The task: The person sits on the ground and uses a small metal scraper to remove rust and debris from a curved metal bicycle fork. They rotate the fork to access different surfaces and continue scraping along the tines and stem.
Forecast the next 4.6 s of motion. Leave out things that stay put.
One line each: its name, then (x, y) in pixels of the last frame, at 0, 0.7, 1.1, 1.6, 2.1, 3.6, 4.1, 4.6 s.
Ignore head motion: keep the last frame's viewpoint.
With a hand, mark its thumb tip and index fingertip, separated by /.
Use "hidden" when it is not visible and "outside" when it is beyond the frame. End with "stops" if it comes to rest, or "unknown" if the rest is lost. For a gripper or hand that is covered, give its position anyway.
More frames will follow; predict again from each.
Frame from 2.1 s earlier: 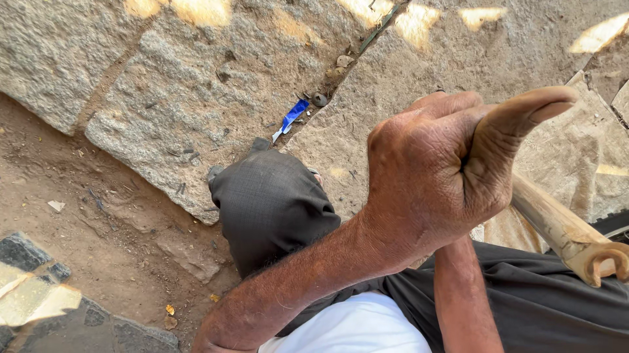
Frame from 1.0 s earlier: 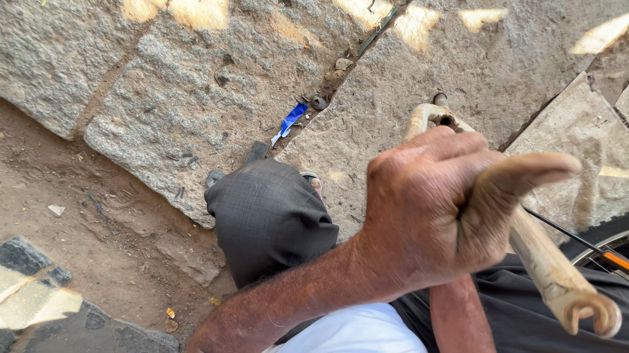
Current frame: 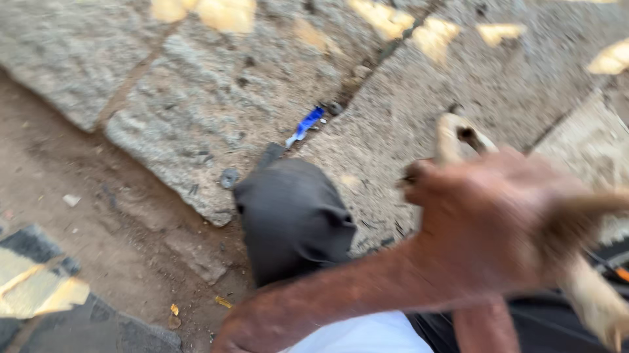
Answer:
metal bicycle fork: (460, 129) (497, 112) (500, 111) (481, 110) (503, 106) (511, 81) (507, 96) (510, 96)
left hand: (617, 213)/(602, 183) (538, 168)/(555, 158) (535, 172)/(531, 177) (549, 210)/(572, 211) (450, 90)/(445, 146) (436, 69)/(427, 136) (441, 80)/(458, 100) (435, 81)/(443, 127)
right hand: (442, 171)/(440, 175) (466, 170)/(462, 176) (471, 172)/(467, 177) (493, 131)/(478, 133) (518, 138)/(508, 155) (406, 141)/(410, 139) (395, 139)/(405, 130) (415, 156)/(420, 165)

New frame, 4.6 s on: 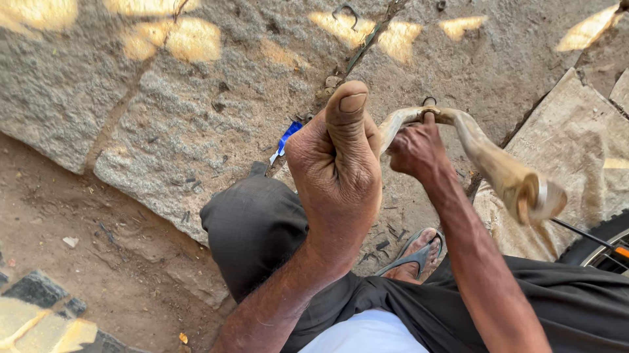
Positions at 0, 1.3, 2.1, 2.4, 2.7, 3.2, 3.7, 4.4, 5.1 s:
metal bicycle fork: (434, 115) (469, 133) (462, 144) (608, 134) (597, 141) (504, 173) (443, 183) (427, 166) (422, 174)
small flat brown scraper: hidden hidden (430, 141) (450, 143) (475, 145) (565, 152) (550, 148) (465, 168) (434, 140)
left hand: (353, 115)/(383, 149) (315, 101)/(336, 145) outside/(515, 326) outside/(508, 339) (350, 227)/(345, 208) (534, 176)/(535, 107) (400, 120)/(356, 152) (367, 106)/(332, 136) (351, 95)/(345, 147)
right hand: (399, 155)/(405, 163) (382, 197)/(400, 205) (441, 137)/(434, 130) (570, 107)/(564, 86) outside (585, 146)/(559, 144) (573, 157)/(553, 146) (452, 181)/(464, 162) (433, 142)/(438, 116)

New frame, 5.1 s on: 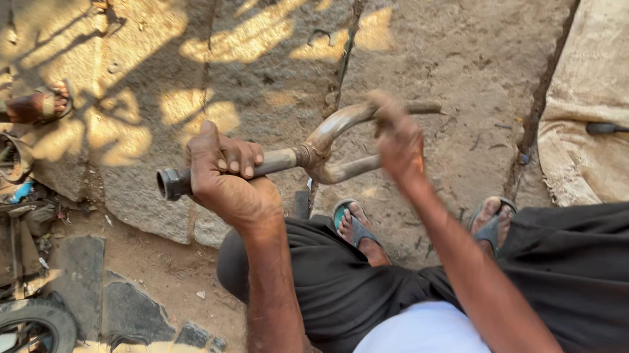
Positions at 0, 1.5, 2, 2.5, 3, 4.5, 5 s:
metal bicycle fork: (314, 155) (312, 145) (294, 157) (328, 144) (328, 164) (321, 163) (316, 165)
small flat brown scraper: (378, 106) (375, 100) (443, 108) (401, 137) (419, 146) (390, 178) (385, 184)
left hand: (203, 132)/(218, 167) (217, 143)/(216, 171) (176, 137)/(196, 165) (247, 116)/(276, 147) (245, 174)/(276, 196) (234, 181)/(278, 196) (230, 182)/(275, 199)
right hand: (379, 108)/(369, 84) (391, 125)/(382, 99) (450, 103)/(451, 100) (407, 130)/(401, 125) (425, 150)/(419, 148) (392, 181)/(389, 187) (388, 191)/(385, 186)

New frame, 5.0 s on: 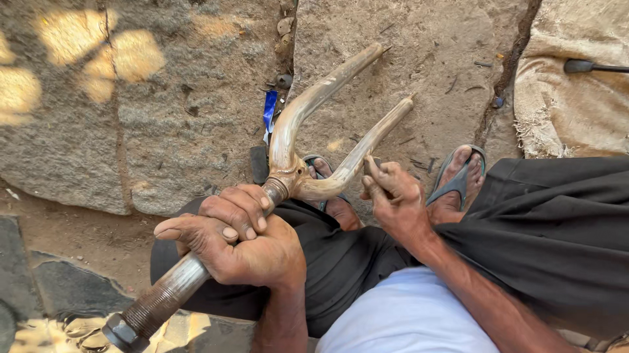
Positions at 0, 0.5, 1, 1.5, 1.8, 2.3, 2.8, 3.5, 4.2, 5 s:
metal bicycle fork: (285, 179) (282, 183) (276, 181) (270, 187) (258, 193) (247, 195) (241, 207) (260, 197) (267, 185) (265, 185)
small flat brown scraper: (368, 164) (371, 162) (364, 161) (373, 138) (380, 149) (396, 140) (377, 163) (369, 142) (366, 158) (369, 139)
left hand: (155, 234)/(232, 237) (158, 232)/(230, 241) (152, 231)/(229, 237) (159, 229)/(233, 238) (164, 222)/(220, 231) (152, 223)/(210, 235) (149, 231)/(204, 242) (152, 231)/(209, 237) (150, 234)/(226, 242) (139, 232)/(224, 247)
right hand: (372, 173)/(368, 166) (375, 169)/(363, 148) (371, 173)/(359, 150) (381, 149)/(375, 137) (394, 146)/(373, 135) (412, 136)/(389, 129) (387, 167)/(376, 167) (370, 161)/(368, 148) (367, 174)/(362, 169) (376, 162)/(364, 154)

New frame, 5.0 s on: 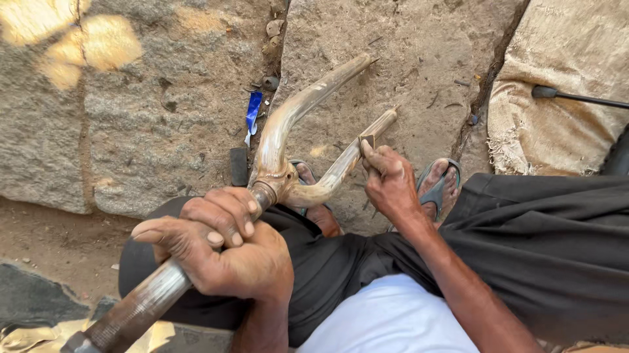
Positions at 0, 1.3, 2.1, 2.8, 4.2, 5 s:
small flat brown scraper: (367, 143) (359, 141) (360, 142) (358, 158) (323, 169) (338, 181)
left hand: (134, 230)/(224, 249) (141, 231)/(215, 235) (146, 222)/(215, 231) (148, 216)/(213, 223) (160, 212)/(222, 227) (169, 217)/(223, 228)
right hand: (372, 167)/(361, 158) (372, 181)/(360, 160) (365, 167)/(361, 164) (366, 175)/(354, 168) (345, 209)/(328, 178) (348, 190)/(330, 172)

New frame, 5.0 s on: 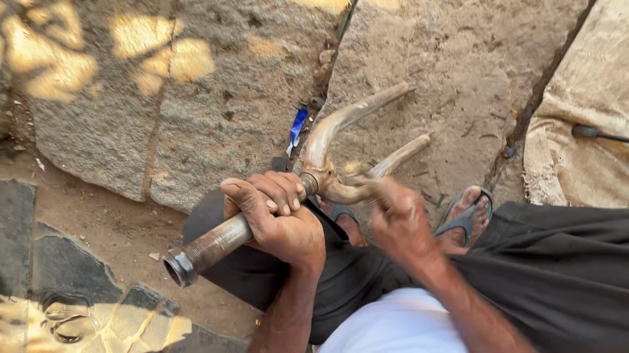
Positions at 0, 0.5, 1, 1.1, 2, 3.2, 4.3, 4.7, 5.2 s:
metal bicycle fork: (317, 177) (315, 174) (304, 154) (305, 153) (303, 159) (317, 162) (293, 179) (308, 172) (316, 171)
small flat brown scraper: (364, 182) (386, 163) (383, 150) (383, 156) (415, 133) (430, 131) (412, 134) (422, 130) (432, 126)
left hand: (226, 185)/(264, 204) (224, 180)/(263, 201) (225, 173)/(265, 191) (228, 170)/(267, 190) (223, 173)/(263, 194) (262, 162)/(277, 172) (240, 160)/(270, 185) (263, 152)/(281, 176) (273, 149)/(289, 173)
right hand: (373, 191)/(357, 173) (397, 185)/(388, 168) (399, 171)/(383, 149) (398, 172)/(385, 152) (419, 159)/(412, 149) (433, 122)/(428, 133) (411, 147)/(403, 129) (424, 152)/(423, 125) (431, 147)/(429, 125)

